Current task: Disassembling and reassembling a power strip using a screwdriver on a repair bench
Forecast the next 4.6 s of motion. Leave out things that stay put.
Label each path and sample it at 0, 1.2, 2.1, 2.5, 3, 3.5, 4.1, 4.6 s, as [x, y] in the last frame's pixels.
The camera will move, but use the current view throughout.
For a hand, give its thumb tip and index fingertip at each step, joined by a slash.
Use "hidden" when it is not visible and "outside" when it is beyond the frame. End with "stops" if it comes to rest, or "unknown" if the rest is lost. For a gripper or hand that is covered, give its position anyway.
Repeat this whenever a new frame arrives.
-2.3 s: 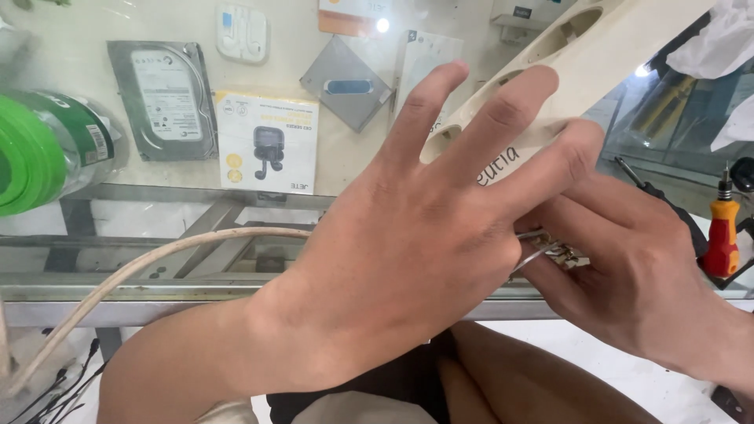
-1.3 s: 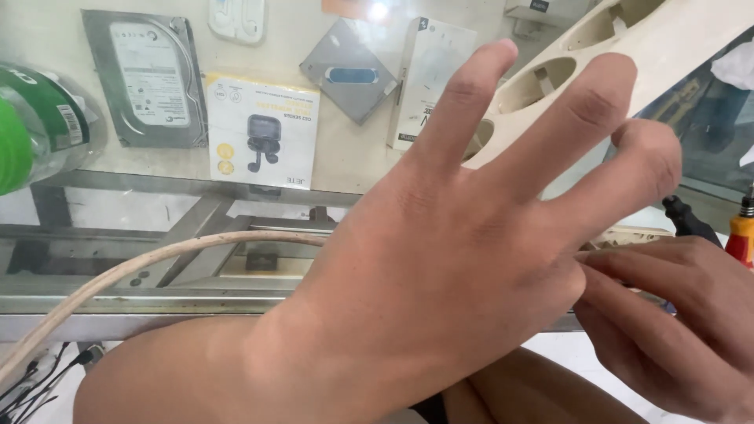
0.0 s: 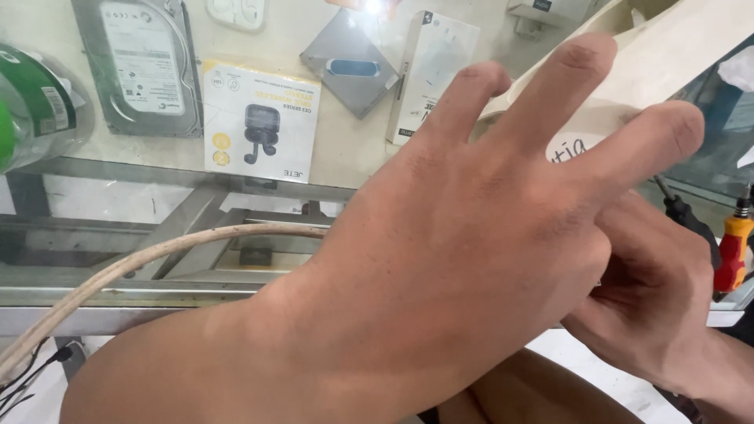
cream power strip cover with sockets: [654, 53] [672, 48] stops
left hand: [570, 138]/[645, 119] [567, 146]/[620, 152] [569, 141]/[607, 164] [565, 148]/[598, 175] [559, 149]/[585, 184] [562, 147]/[574, 188] [556, 154]/[561, 207] [553, 155]/[552, 215]
right hand: [538, 245]/[570, 264] [629, 277]/[591, 279] [576, 254]/[599, 262] [562, 264]/[595, 259] [584, 266]/[597, 265] [572, 264]/[593, 260] stops

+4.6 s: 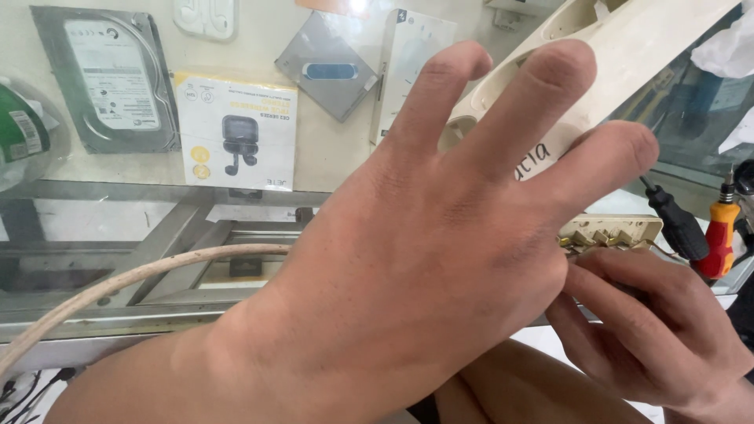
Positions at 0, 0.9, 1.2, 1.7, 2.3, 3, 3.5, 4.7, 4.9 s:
cream power strip cover with sockets: [615, 53] [616, 54] [626, 55] [628, 58] [648, 55] [657, 52] [667, 47] [648, 51] [650, 49]
power strip base with metal contacts: [603, 234] [594, 241] [586, 257] [557, 273] [570, 277] [581, 272] [607, 274] [519, 286] [571, 276]
metal tweezers: hidden hidden [666, 164] [649, 147] stops
left hand: [505, 162]/[509, 223] [497, 168]/[486, 237] [500, 162]/[485, 235] [520, 173]/[492, 221] [520, 168]/[500, 217] [535, 164]/[512, 205] [513, 170]/[483, 245] [498, 174]/[454, 247] [498, 175]/[453, 241]
right hand: [550, 269]/[567, 265] [550, 300]/[559, 274] [645, 162]/[651, 143] [498, 249]/[530, 246] [523, 235]/[536, 257] [523, 242]/[534, 262] [674, 204]/[685, 177] [518, 238]/[538, 246] [511, 234]/[523, 245]

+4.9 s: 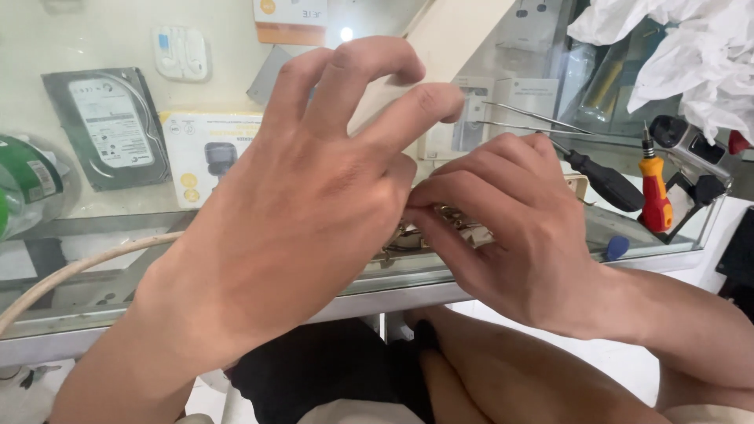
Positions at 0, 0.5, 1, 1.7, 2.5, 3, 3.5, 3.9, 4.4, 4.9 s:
cream power strip cover with sockets: [454, 35] [458, 18] [461, 26] [448, 26] [451, 33] [450, 33] [448, 33] [449, 39] stops
power strip base with metal contacts: [454, 226] [469, 215] [460, 217] [473, 222] [487, 223] [484, 216] [491, 212] [491, 211] [491, 204] [495, 206]
left hand: [370, 149]/[351, 208] [378, 145]/[355, 214] [388, 138]/[378, 194] [373, 140]/[373, 199] [388, 143]/[376, 190] [389, 137]/[373, 185] [387, 141]/[374, 190] [387, 132]/[383, 184] [387, 142]/[379, 190] [386, 136]/[376, 195]
right hand: [409, 201]/[418, 208] [565, 138]/[567, 137] [473, 181]/[475, 183] [439, 195]/[443, 201] [455, 188]/[452, 207] [457, 189]/[446, 204] [443, 184]/[443, 193] [444, 189]/[441, 192] [435, 191]/[439, 191] [440, 184]/[441, 190]

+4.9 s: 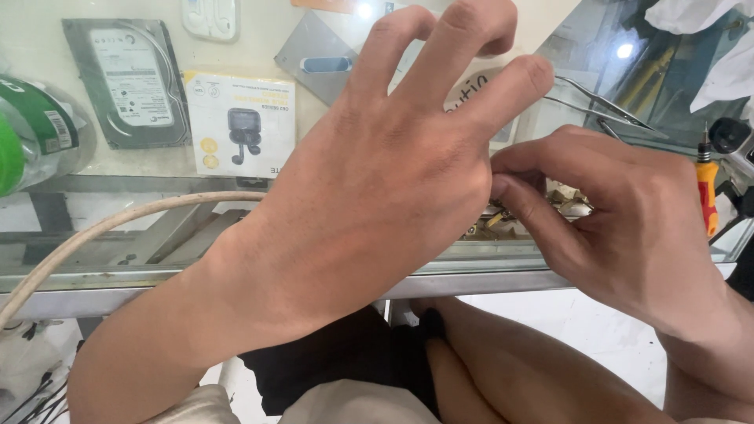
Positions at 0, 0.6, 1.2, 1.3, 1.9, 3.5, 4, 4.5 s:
power strip base with metal contacts: [556, 205] [545, 208] [556, 206] [556, 206] [551, 200] [522, 207] stops
left hand: [454, 119]/[433, 182] [443, 118]/[427, 182] [448, 111]/[439, 170] [453, 115]/[445, 158] [455, 113]/[426, 172] unknown
right hand: [495, 175]/[496, 182] [491, 170]/[498, 183] [494, 164]/[499, 176] [489, 167]/[493, 176] [490, 165]/[502, 176] [486, 299]/[504, 288] unknown

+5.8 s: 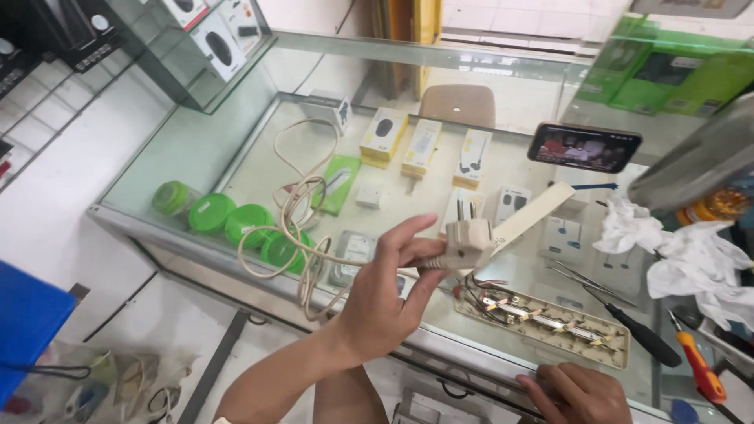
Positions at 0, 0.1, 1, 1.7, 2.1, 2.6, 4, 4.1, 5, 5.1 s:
cream power strip cover with sockets: [524, 220] [524, 220] [524, 220] [524, 220] [524, 220] [527, 225] [560, 313] [556, 313] [539, 306] [540, 306]
power strip base with metal contacts: [544, 322] [544, 322] [544, 322] [544, 322] [544, 322] [544, 322] [570, 348] [568, 346] [538, 334] [539, 334]
cream power plug with cord: [468, 241] [496, 268] [589, 321] [527, 167] [438, 157] [445, 156] [445, 156] [445, 156] hidden hidden
left hand: [440, 272]/[429, 221] [466, 288]/[455, 245] [581, 296]/[584, 296] [512, 193]/[514, 180] [438, 173]/[428, 169] [522, 254]/[501, 231] [535, 336]/[565, 281] [534, 339]/[566, 278] [465, 311]/[461, 263] [465, 312]/[462, 264]
right hand: [521, 378]/[539, 383] [522, 379]/[543, 384] [574, 360]/[587, 372] [610, 279]/[625, 253] [634, 315]/[641, 299] [615, 315]/[623, 306] [606, 351]/[623, 293] [611, 347]/[617, 295] stops

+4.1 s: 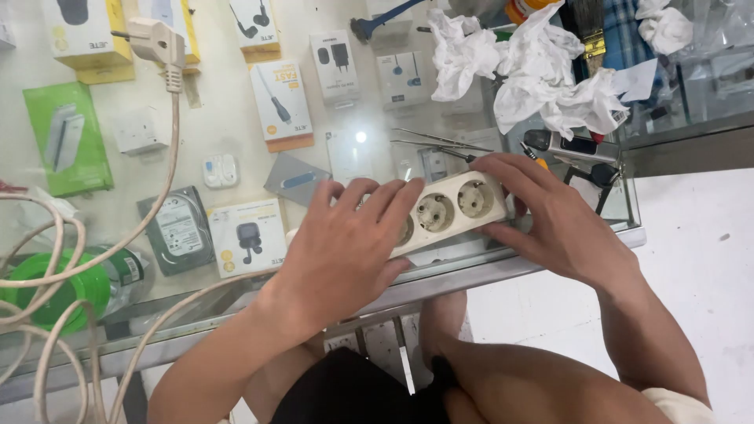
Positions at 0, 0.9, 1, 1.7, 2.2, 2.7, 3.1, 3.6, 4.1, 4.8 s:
cream power strip cover with sockets: [418, 217] [388, 224] [388, 225] [383, 226] [385, 228] [384, 237] [386, 235] [381, 228] [379, 231] [328, 258]
power strip base with metal contacts: [442, 245] [409, 246] [410, 246] [406, 245] [408, 248] [402, 255] [404, 252] [407, 246] [409, 242] [372, 261]
left hand: [406, 264]/[413, 181] [319, 273]/[278, 222] [318, 274]/[281, 223] [323, 274]/[277, 223] [322, 279]/[281, 224] [320, 285]/[290, 238] [323, 286]/[291, 239] [323, 274]/[285, 229] [325, 285]/[278, 235] [334, 274]/[276, 242]
right hand: [482, 230]/[474, 166] [485, 229]/[469, 164] [485, 230]/[469, 164] [479, 227]/[467, 164] [483, 232]/[471, 167] [478, 238]/[466, 175] [479, 230]/[462, 172] [480, 226]/[464, 164] [476, 225]/[465, 166] [372, 269]/[335, 213]

